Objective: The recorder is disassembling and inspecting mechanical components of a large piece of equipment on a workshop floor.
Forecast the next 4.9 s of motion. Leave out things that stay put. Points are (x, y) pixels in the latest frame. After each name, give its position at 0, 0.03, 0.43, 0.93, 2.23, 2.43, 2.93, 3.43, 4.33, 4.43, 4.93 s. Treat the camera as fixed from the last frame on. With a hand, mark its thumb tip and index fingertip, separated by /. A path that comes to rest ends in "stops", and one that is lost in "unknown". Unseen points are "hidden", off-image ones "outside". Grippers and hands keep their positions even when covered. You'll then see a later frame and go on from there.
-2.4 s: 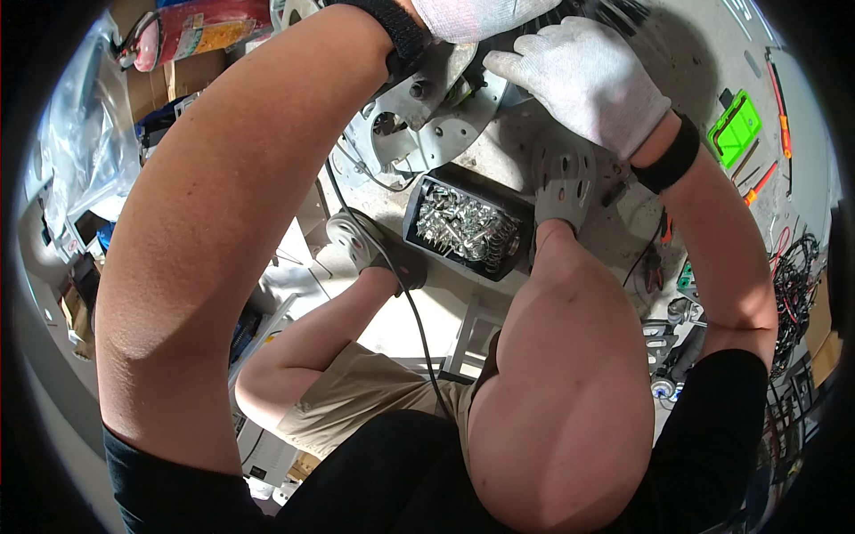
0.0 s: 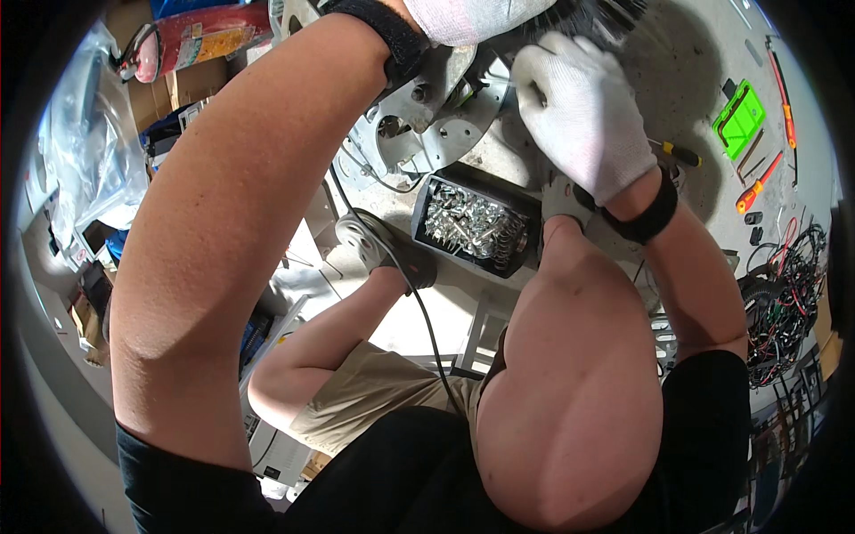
L-shaped hex key: (497, 77) (498, 81) (513, 117) (504, 118) (472, 116) (466, 114) (469, 112) (468, 113) (461, 111) (462, 111) (473, 110)
right hand: (525, 84)/(517, 69) (527, 95)/(521, 81) (514, 126)/(515, 119) (495, 131)/(496, 131) (482, 124)/(476, 128) (478, 125)/(476, 129) (478, 120)/(475, 125) (480, 122)/(488, 125) (477, 120)/(487, 121) (479, 124)/(486, 124) (482, 117)/(489, 120)

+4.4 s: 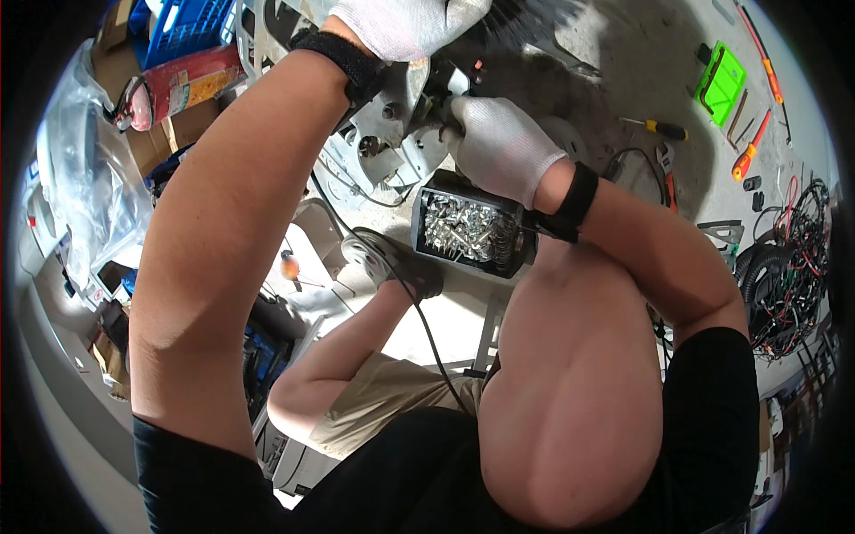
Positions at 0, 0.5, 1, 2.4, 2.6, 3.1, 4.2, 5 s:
L-shaped hex key: (434, 124) (443, 121) hidden (449, 85) (462, 77) (448, 99) (444, 105) (438, 113)
left hand: outside outside outside (454, 143)/(470, 121) (451, 113)/(472, 106) (474, 119)/(500, 95) (460, 113)/(492, 88) (459, 110)/(496, 87)
right hand: (451, 134)/(459, 133) (452, 127)/(461, 128) (493, 121)/(482, 116) (464, 83)/(464, 80) (462, 83)/(475, 75) (448, 92)/(458, 81) (459, 85)/(465, 89) (456, 87)/(460, 90)

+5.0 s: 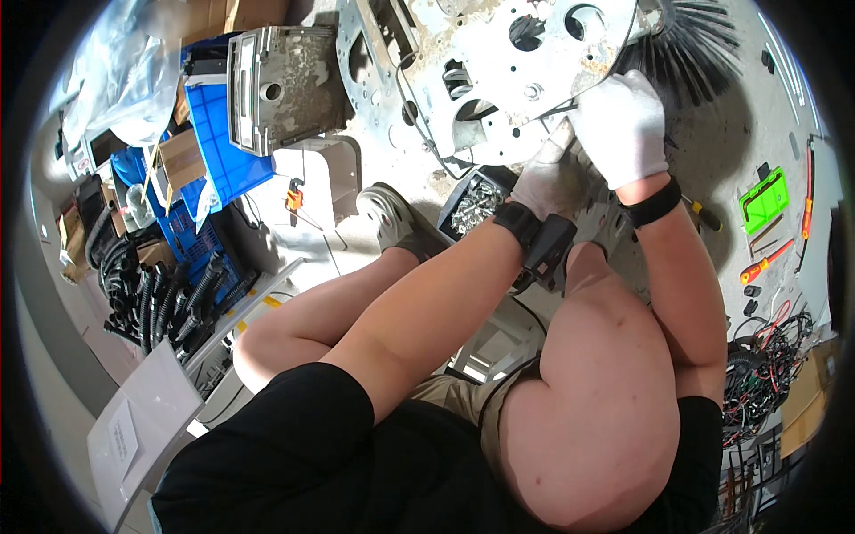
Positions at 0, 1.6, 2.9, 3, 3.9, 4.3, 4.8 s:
left hand: (561, 118)/(598, 114) (579, 146)/(594, 126) (573, 136)/(583, 115) (576, 136)/(588, 117) (588, 142)/(593, 117) (592, 146)/(594, 122) (588, 138)/(595, 119)

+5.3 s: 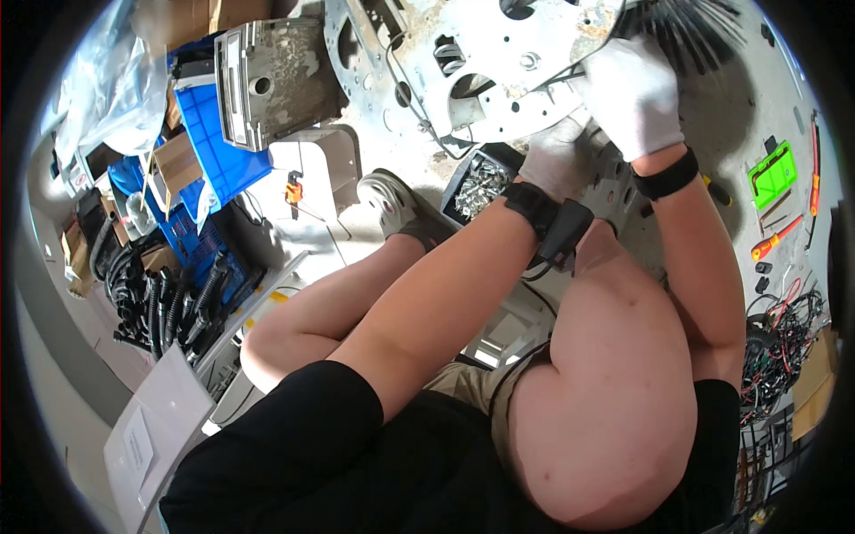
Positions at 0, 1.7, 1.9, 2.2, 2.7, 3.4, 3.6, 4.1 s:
black box-shaped module with red connector: hidden hidden hidden hidden hidden (568, 56) (568, 56) (625, 116)
L-shaped hex key: (562, 80) (571, 81) (564, 85) (564, 86) (582, 92) (599, 97) (602, 99) hidden
left hand: (585, 102)/(596, 87) (610, 126)/(617, 109) (606, 130)/(617, 118) (587, 114)/(604, 102) (565, 134)/(593, 129) (467, 198)/(482, 198) (463, 198)/(481, 199) (455, 199)/(476, 193)
right hand: (582, 69)/(586, 69) (583, 76)/(585, 69) (585, 76)/(590, 76) (583, 75)/(587, 75) (586, 153)/(583, 145) (679, 127)/(679, 123) (604, 107)/(617, 79) (629, 122)/(621, 117)

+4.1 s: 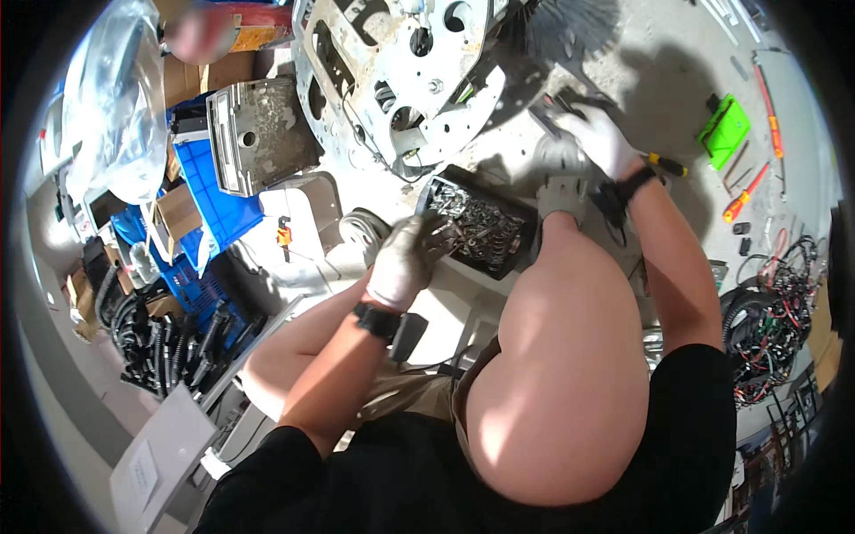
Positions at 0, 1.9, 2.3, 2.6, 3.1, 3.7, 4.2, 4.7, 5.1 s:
black box-shaped module with red connector: (552, 115) (246, 427) (224, 433) (227, 435) (227, 432) (232, 429) (235, 420) (247, 422) (254, 418)
L-shaped hex key: hidden hidden hidden hidden (281, 461) (280, 454) (281, 450) (268, 439) (253, 414)
left hand: (413, 217)/(434, 212) (236, 445)/(214, 361) (226, 453)/(197, 355) (248, 462)/(194, 355) (224, 443)/(206, 365) (220, 422)/(227, 381) (240, 420)/(234, 368) (292, 416)/(210, 403) (292, 423)/(220, 386)
right hand: (557, 120)/(553, 119) (292, 424)/(221, 383) (278, 425)/(199, 425) (280, 425)/(206, 440) (287, 427)/(200, 438) (290, 429)/(205, 427) (289, 426)/(202, 421) (272, 446)/(231, 365) (260, 432)/(235, 342)

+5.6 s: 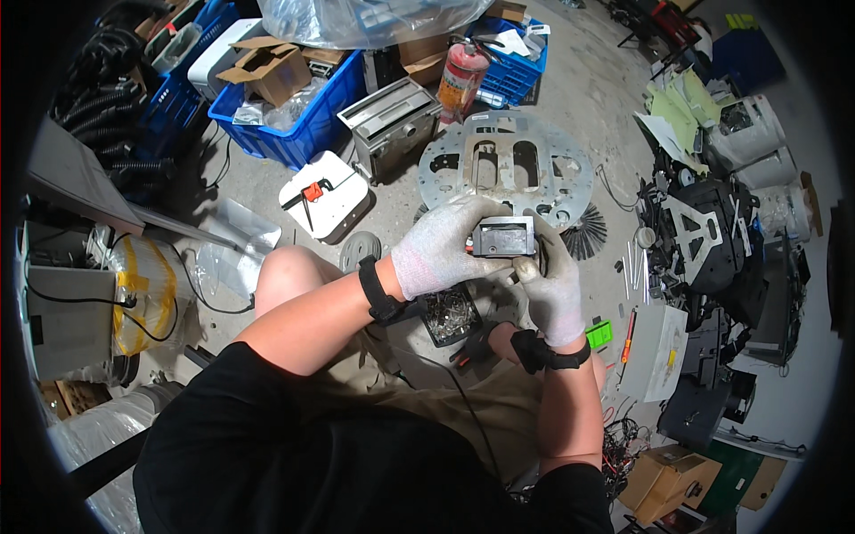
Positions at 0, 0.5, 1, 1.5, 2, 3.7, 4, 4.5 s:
black box-shaped module with red connector: (505, 238) (507, 243) (490, 230) (497, 234) (493, 241) (543, 239) (702, 282) hidden
L-shaped hex key: (544, 256) (542, 259) (531, 262) (538, 296) (530, 298) hidden hidden hidden
left hand: (506, 269)/(504, 211) (503, 267)/(507, 215) (467, 194)/(498, 213) (461, 191)/(511, 208) (464, 195)/(509, 208) (488, 225)/(493, 242) (473, 200)/(481, 219) (459, 199)/(467, 214)
right hand: (513, 256)/(531, 212) (512, 260)/(527, 216) (506, 260)/(513, 226) (504, 276)/(524, 230) (500, 278)/(520, 237) (562, 236)/(549, 219) (723, 293)/(709, 277) (537, 406)/(529, 401)

